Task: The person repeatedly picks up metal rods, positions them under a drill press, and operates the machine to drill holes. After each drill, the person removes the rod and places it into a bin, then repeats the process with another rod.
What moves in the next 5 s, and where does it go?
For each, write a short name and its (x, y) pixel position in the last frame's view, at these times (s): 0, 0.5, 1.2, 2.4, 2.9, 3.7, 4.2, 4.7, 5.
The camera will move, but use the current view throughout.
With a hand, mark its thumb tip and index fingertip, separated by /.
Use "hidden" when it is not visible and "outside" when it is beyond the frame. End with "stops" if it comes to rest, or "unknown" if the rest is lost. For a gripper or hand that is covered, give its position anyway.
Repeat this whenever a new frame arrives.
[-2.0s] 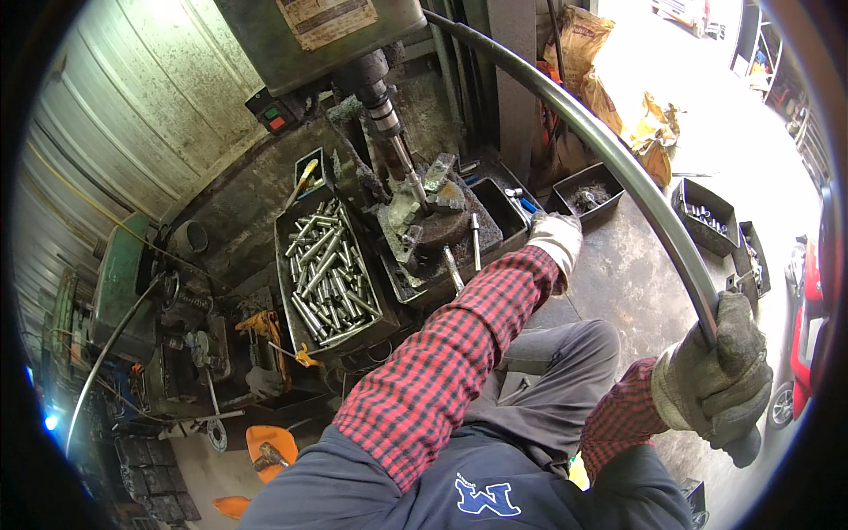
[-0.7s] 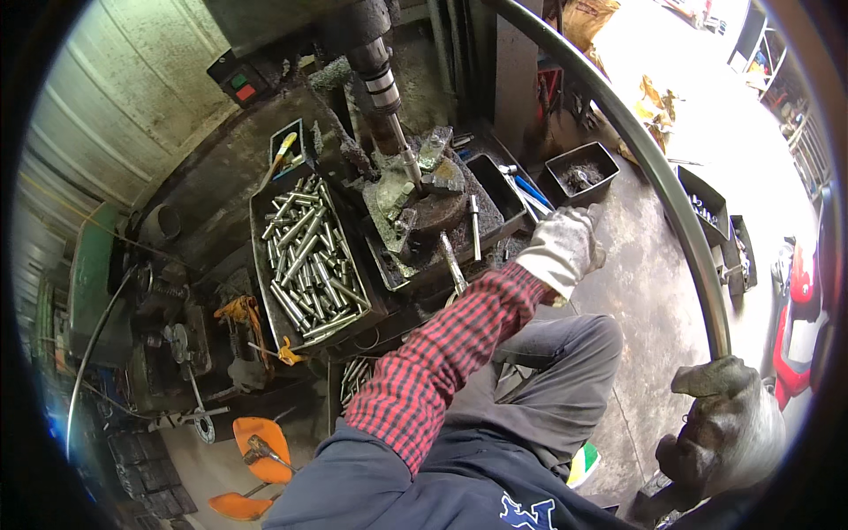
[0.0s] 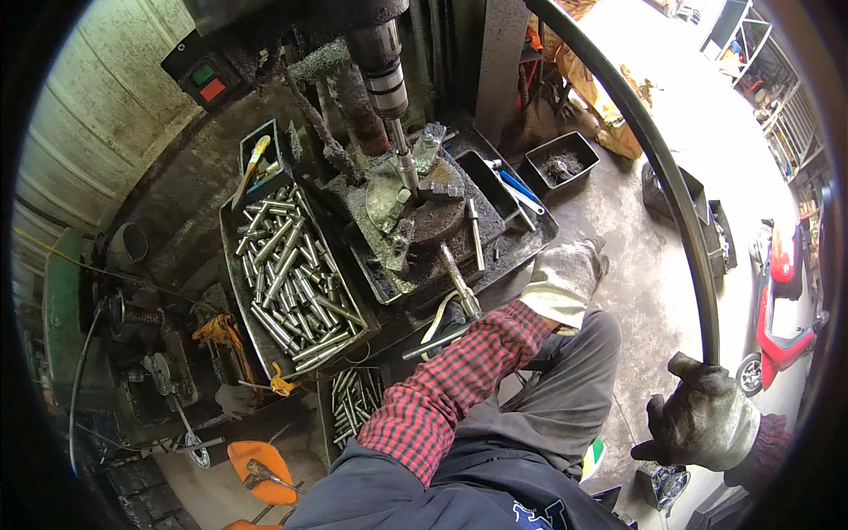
long steel feed lever: (656, 148) (643, 146) (619, 151) hidden (768, 136) (720, 157) (689, 160) (660, 147) (649, 146)
left hand: (604, 262)/(597, 246) (603, 259)/(592, 253) (603, 262)/(593, 252) (586, 247)/(581, 247) (573, 250)/(571, 247) (570, 258)/(570, 255) (570, 260)/(571, 253) (572, 260)/(572, 252) (578, 254)/(572, 250)
right hand: (678, 375)/(653, 402) (643, 408)/(639, 422) (618, 435)/(630, 397) (773, 392)/(776, 370) unknown

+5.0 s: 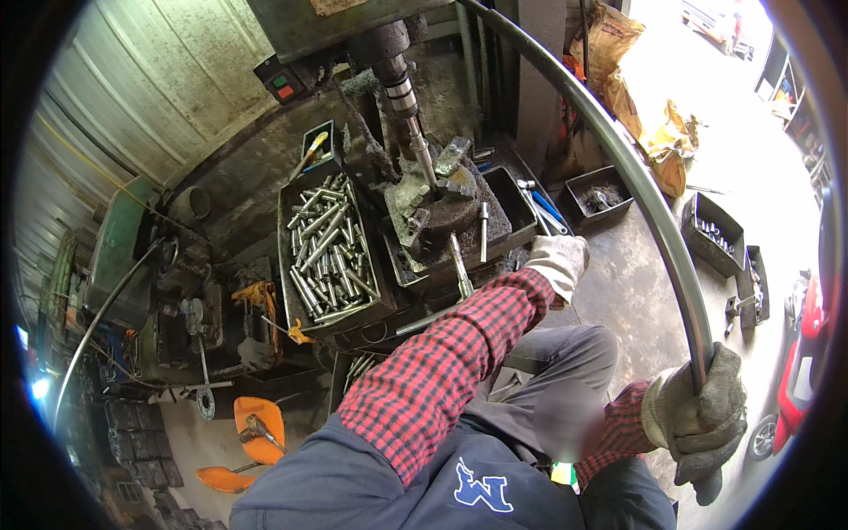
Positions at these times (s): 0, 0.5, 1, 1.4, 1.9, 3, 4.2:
long steel feed lever: (619, 148) (597, 153) (592, 148) (596, 154) (591, 153) (604, 152) (579, 153)
left hand: (576, 262)/(572, 258) (683, 321)/(694, 273) (689, 322)/(703, 303) (677, 337)/(692, 317) (661, 332)/(678, 313) (626, 248)/(611, 235) (584, 257)/(580, 255)
right hand: (701, 356)/(726, 362) (662, 354)/(690, 360) (608, 437)/(641, 409) (590, 451)/(606, 420) (583, 448)/(608, 405) (590, 444)/(630, 407) (585, 434)/(602, 405)

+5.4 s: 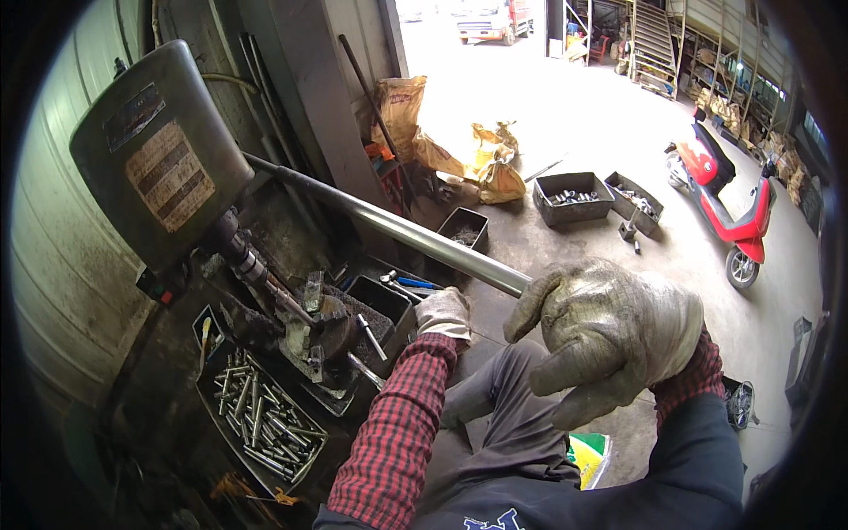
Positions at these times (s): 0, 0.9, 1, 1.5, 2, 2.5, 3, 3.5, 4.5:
long steel feed lever: (398, 228) (478, 219) (483, 219) (479, 201) (431, 179) (482, 100) (476, 106) (401, 248) (504, 78)
T-handle chuck key: (374, 379) (363, 371) (363, 370) (363, 371) (367, 372) (390, 386) (419, 350) (374, 378) (385, 384)
left hand: (463, 303)/(456, 307) (454, 303)/(447, 304) (454, 303)/(446, 304) (461, 300)/(447, 305) (463, 300)/(451, 305) (456, 313)/(459, 312) (397, 341)/(402, 339) (446, 328)/(444, 322) (444, 317)/(439, 310)
right hand: (553, 426)/(506, 402) (613, 418)/(602, 380) (622, 420)/(614, 380) (645, 428)/(637, 367) (506, 326)/(505, 250) (644, 151)/(653, 111) (644, 189)/(657, 128) (518, 368)/(542, 307) (379, 322)/(394, 307)

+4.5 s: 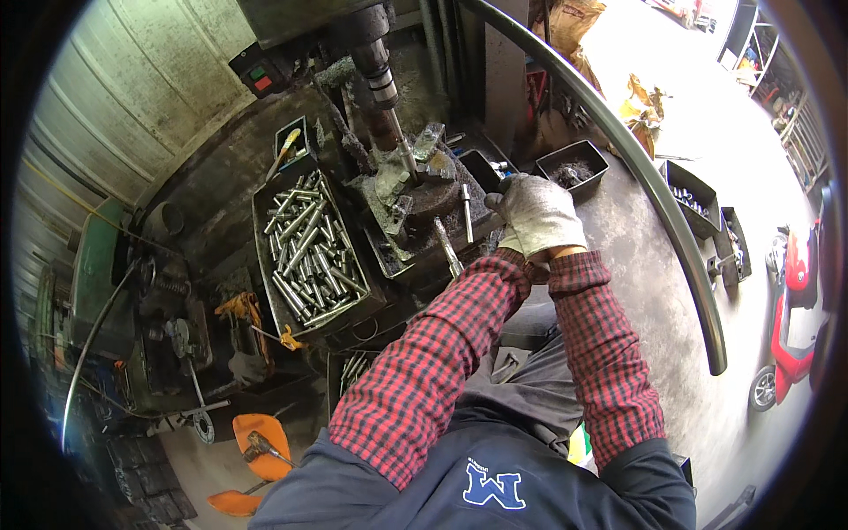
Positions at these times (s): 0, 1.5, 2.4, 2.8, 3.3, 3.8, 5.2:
T-handle chuck key: (456, 268) (456, 265) (456, 266) (457, 267) (464, 284) (462, 288) (467, 281)
short metal rod: hidden hidden hidden hidden hidden (410, 175) (331, 410)
left hand: (548, 232)/(546, 222) (550, 232)/(541, 224) (550, 231)/(537, 225) (546, 231)/(532, 225) (359, 333)/(361, 334) (419, 174)/(406, 159) (329, 402)/(310, 394)

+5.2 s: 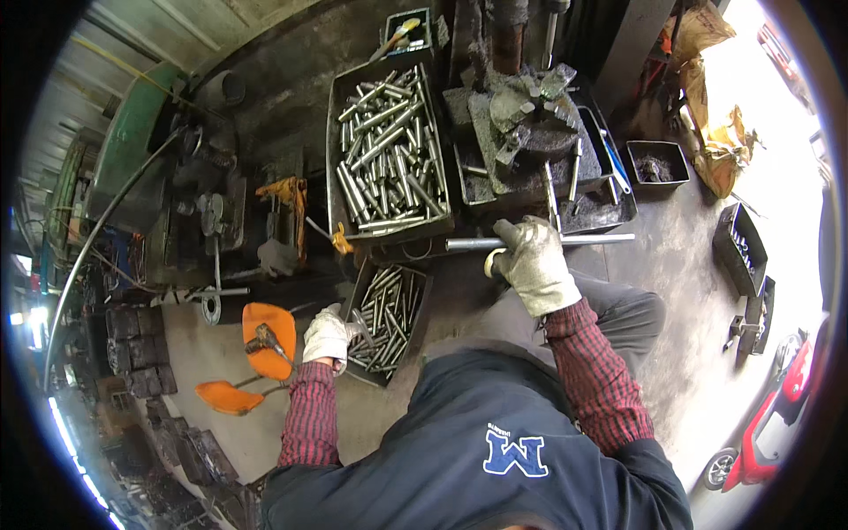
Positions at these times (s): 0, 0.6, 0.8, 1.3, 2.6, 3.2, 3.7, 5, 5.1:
T-handle chuck key: (556, 238) (554, 237) (553, 237) (553, 235) (541, 243) (544, 242) (538, 219) (555, 238) (555, 238)
short metal rod: hidden hidden (410, 190) (492, 72) (527, 93) (528, 92) hidden hidden hidden
left hand: (363, 317)/(343, 304) (410, 193)/(407, 197) (402, 178)/(410, 182) (499, 77)/(499, 66) (529, 85)/(531, 87) (530, 90)/(530, 86) (519, 116)/(491, 93) (391, 53)/(361, 44) (394, 57)/(383, 50)
right hand: (500, 258)/(503, 231) (501, 259)/(502, 234) (502, 257)/(504, 237) (529, 270)/(541, 236) (498, 243)/(506, 235) (508, 242)/(505, 230) (551, 208)/(560, 186) (610, 179)/(609, 176) (610, 178)/(609, 176)

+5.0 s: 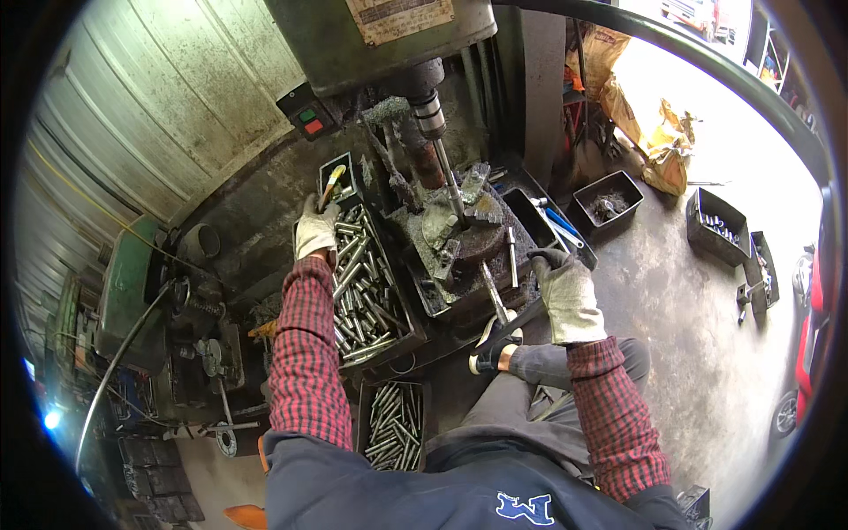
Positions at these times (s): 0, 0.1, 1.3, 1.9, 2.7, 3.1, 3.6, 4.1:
long steel feed lever: (709, 64) (709, 64) (709, 64) (709, 64) (709, 64) (709, 64) (763, 151) (761, 184)
T-handle chuck key: (506, 326) (506, 326) (506, 327) (506, 327) (506, 322) (489, 290) stops
small yellow brush: (329, 187) (330, 187) (360, 216) (398, 196) (328, 189) stops
left hand: (330, 202)/(304, 196) (334, 203)/(324, 196) (341, 233)/(341, 226) (379, 207)/(380, 202) (342, 198)/(302, 194) (619, 267)/(604, 231) (604, 261)/(592, 242) (604, 263)/(593, 236)
right hand: (536, 258)/(537, 254) (536, 258)/(537, 254) (533, 256)/(535, 254) (534, 259)/(536, 257) (531, 253)/(535, 251) (798, 247)/(785, 222) unknown

